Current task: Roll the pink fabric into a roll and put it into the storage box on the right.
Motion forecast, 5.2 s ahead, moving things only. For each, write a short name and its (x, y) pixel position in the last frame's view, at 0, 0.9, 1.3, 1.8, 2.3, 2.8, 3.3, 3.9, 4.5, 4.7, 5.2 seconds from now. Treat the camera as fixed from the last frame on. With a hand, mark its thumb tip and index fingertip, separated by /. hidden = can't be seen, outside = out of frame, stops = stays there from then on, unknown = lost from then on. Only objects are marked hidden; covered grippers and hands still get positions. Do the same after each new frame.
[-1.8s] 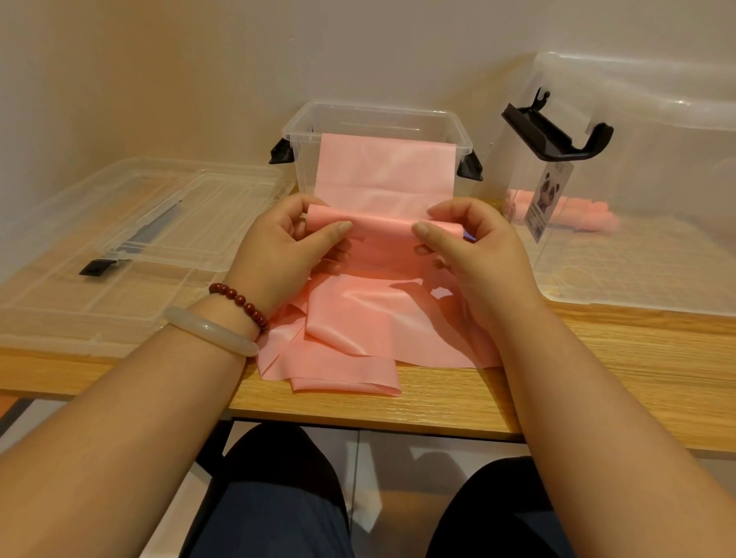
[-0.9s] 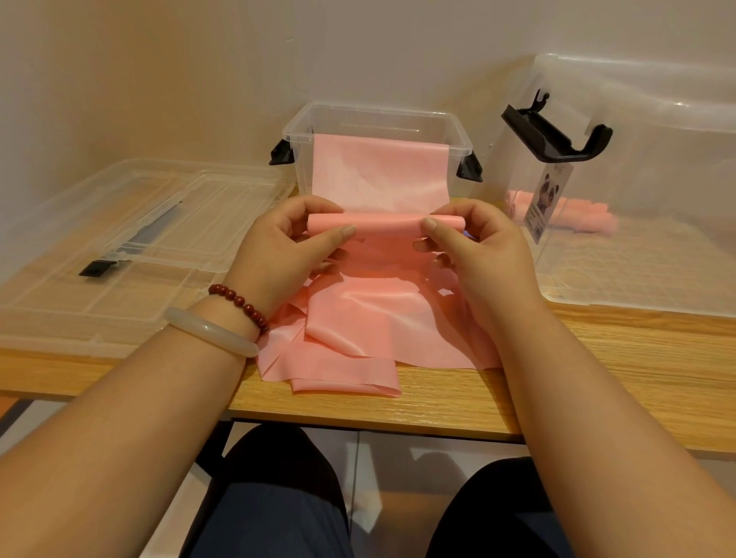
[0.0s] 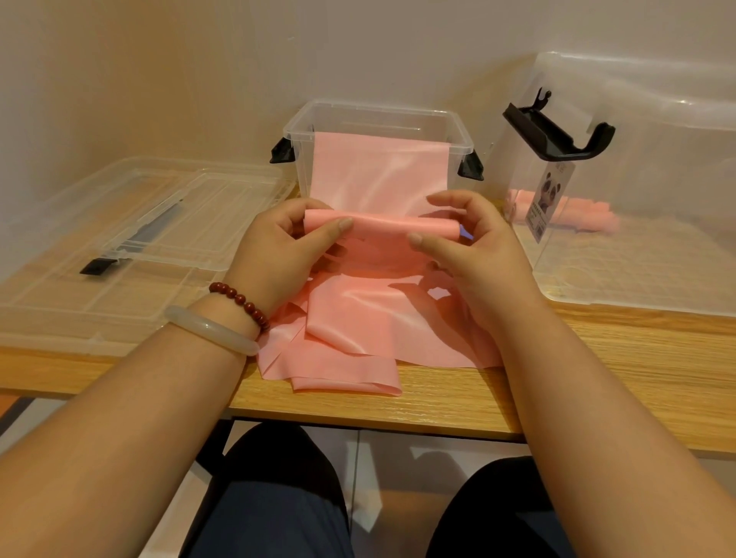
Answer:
left hand: (345, 221)/(342, 221) (349, 227)/(348, 203) (337, 218)/(340, 202) (343, 216)/(340, 206) (340, 224)/(343, 200) (346, 225)/(347, 205) (354, 235)/(350, 203) (353, 232)/(356, 197) (352, 228)/(355, 199) (352, 224)/(348, 195) (350, 221)/(347, 195)
right hand: (412, 235)/(425, 204) (417, 227)/(424, 192) (395, 243)/(439, 165) (424, 226)/(427, 208) (431, 215)/(436, 195) (428, 217)/(427, 209) (422, 220)/(421, 208) (424, 222)/(426, 209) (415, 226)/(420, 204) (417, 232)/(431, 211) (404, 240)/(426, 190)

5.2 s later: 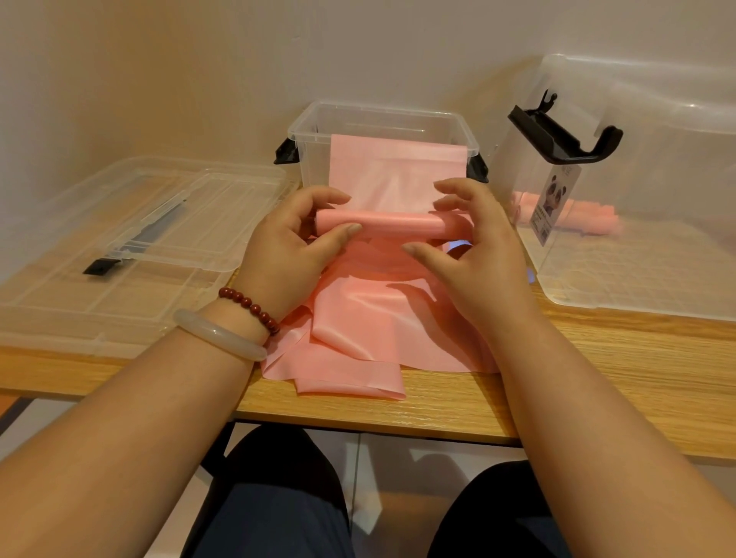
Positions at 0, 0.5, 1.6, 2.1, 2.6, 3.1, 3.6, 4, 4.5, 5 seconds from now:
left hand: (354, 223)/(352, 196) (356, 228)/(354, 201) (364, 235)/(357, 194) (349, 217)/(351, 192) (352, 220)/(351, 192) (352, 221)/(350, 197) (355, 227)/(348, 195) (346, 216)/(339, 188) (347, 217)/(345, 194) (349, 223)/(354, 193)
right hand: (409, 242)/(432, 192) (422, 224)/(427, 211) (420, 227)/(425, 215) (421, 229)/(431, 216) (413, 240)/(431, 205) (415, 231)/(426, 205) (420, 221)/(429, 205) (425, 225)/(433, 209) (418, 230)/(438, 196) (423, 221)/(439, 199)

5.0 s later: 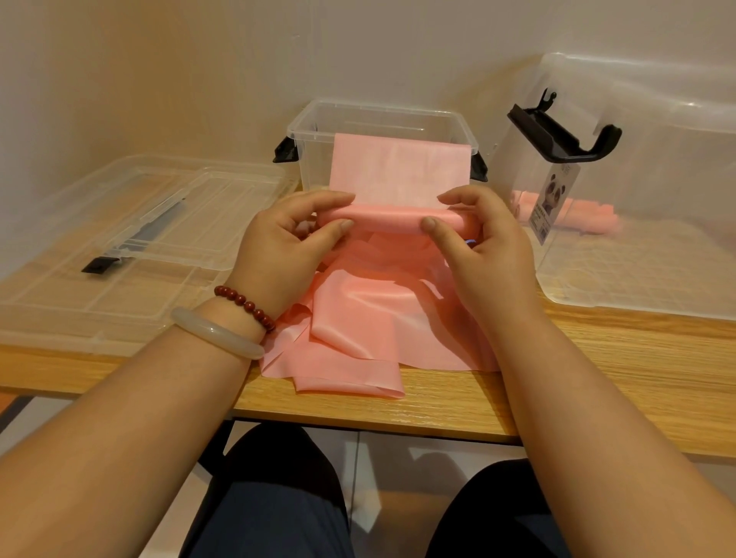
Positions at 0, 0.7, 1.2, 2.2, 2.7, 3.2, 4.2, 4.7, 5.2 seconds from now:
pink fabric strip: (397, 217) (395, 220) (394, 215) (396, 220) (396, 222) (398, 220) (397, 209) (402, 178) (406, 175)
left hand: (348, 221)/(353, 191) (350, 221)/(351, 197) (349, 225)/(347, 194) (350, 216)/(351, 195) (353, 224)/(355, 195) (356, 230)/(353, 191) (346, 200)/(338, 181) (342, 171)/(332, 118) (350, 157)/(333, 131)
right hand: (423, 219)/(438, 198) (413, 230)/(431, 199) (423, 216)/(437, 206) (412, 232)/(439, 200) (418, 223)/(436, 204) (426, 215)/(440, 206) (438, 217)/(453, 183) (450, 176)/(465, 136) (454, 153)/(464, 153)

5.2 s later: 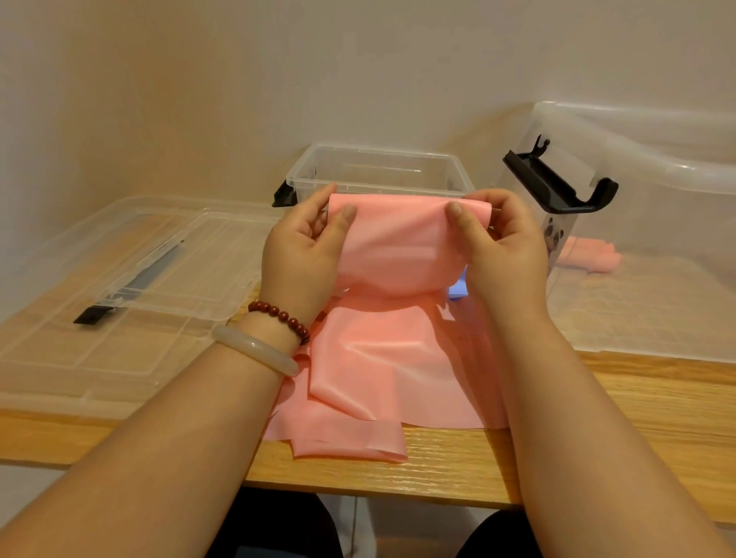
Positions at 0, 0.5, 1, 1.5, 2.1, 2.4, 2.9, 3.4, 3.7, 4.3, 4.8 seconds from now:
pink fabric strip: (405, 224) (405, 224) (402, 223) (396, 229) (394, 231) (403, 232) (400, 230) (393, 235) (401, 239) stops
left hand: (349, 207)/(332, 181) (347, 219)/(346, 204) (346, 221)/(338, 186) (339, 215)/(339, 197) (342, 216)/(341, 202) (355, 233)/(342, 194) (351, 227)/(341, 196) (341, 221)/(340, 203) (356, 232)/(348, 206) (367, 242)/(364, 206) (356, 236)/(360, 207)
right hand: (453, 203)/(462, 204) (457, 205)/(460, 210) (457, 213)/(461, 199) (436, 227)/(455, 189) (435, 227)/(451, 196) (449, 219)/(454, 206) (439, 223)/(450, 207) (432, 227)/(435, 209) (446, 218)/(441, 219) (442, 226)/(440, 218) (424, 238)/(434, 217)

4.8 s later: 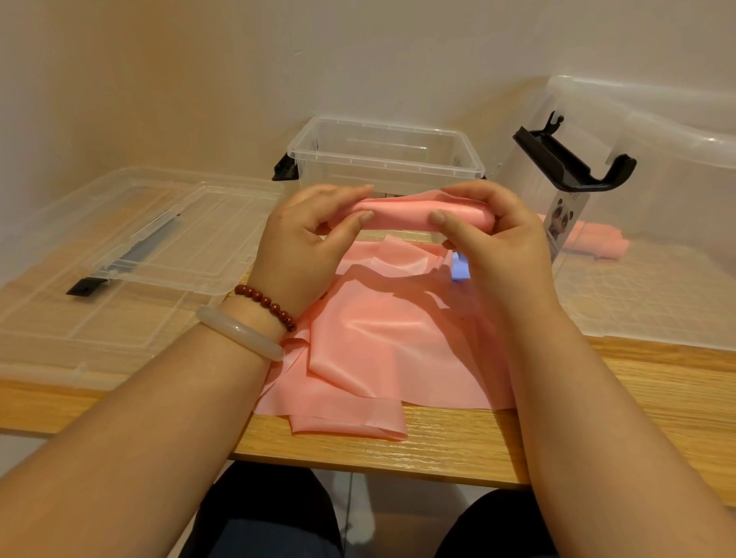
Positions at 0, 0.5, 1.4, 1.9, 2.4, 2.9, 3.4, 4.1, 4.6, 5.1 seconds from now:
pink fabric strip: (412, 213) (406, 217) (397, 224) (396, 228) (396, 230) (404, 230) (393, 213) (433, 161) (507, 62) outside
left hand: (361, 211)/(366, 180) (369, 217)/(371, 190) (374, 226)/(379, 200) (377, 223)/(383, 204) (382, 229)/(385, 208) (390, 234)/(396, 215) (382, 214)/(388, 202) (422, 154)/(423, 150) (503, 40)/(498, 53) outside
right hand: (432, 214)/(443, 192) (438, 211)/(444, 205) (411, 235)/(412, 211) (400, 236)/(401, 205) (407, 231)/(403, 216) (424, 241)/(417, 242) (404, 217)/(403, 214) (456, 176)/(448, 160) (535, 94)/(522, 69) (671, 5)/outside

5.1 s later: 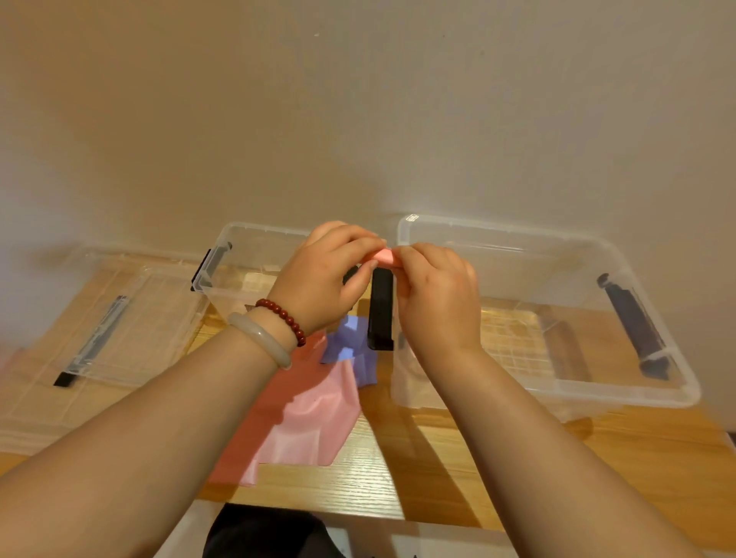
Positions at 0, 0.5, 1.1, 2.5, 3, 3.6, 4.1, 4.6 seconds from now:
pink fabric strip: (385, 257) (439, 263) (439, 289) (418, 325) stops
left hand: (374, 258)/(379, 244) (429, 263)/(430, 241) (438, 255)/(435, 230) (432, 249)/(438, 240) (431, 248)/(439, 240) (430, 249)/(440, 241) (431, 244)/(439, 237) (377, 227)/(388, 219)
right hand: (397, 267)/(393, 257) (470, 278)/(463, 273) (461, 283)/(454, 285) (445, 316)/(434, 312) (445, 317)/(431, 313) (435, 311)/(433, 309) (440, 265)/(437, 260) (393, 220)/(392, 225)

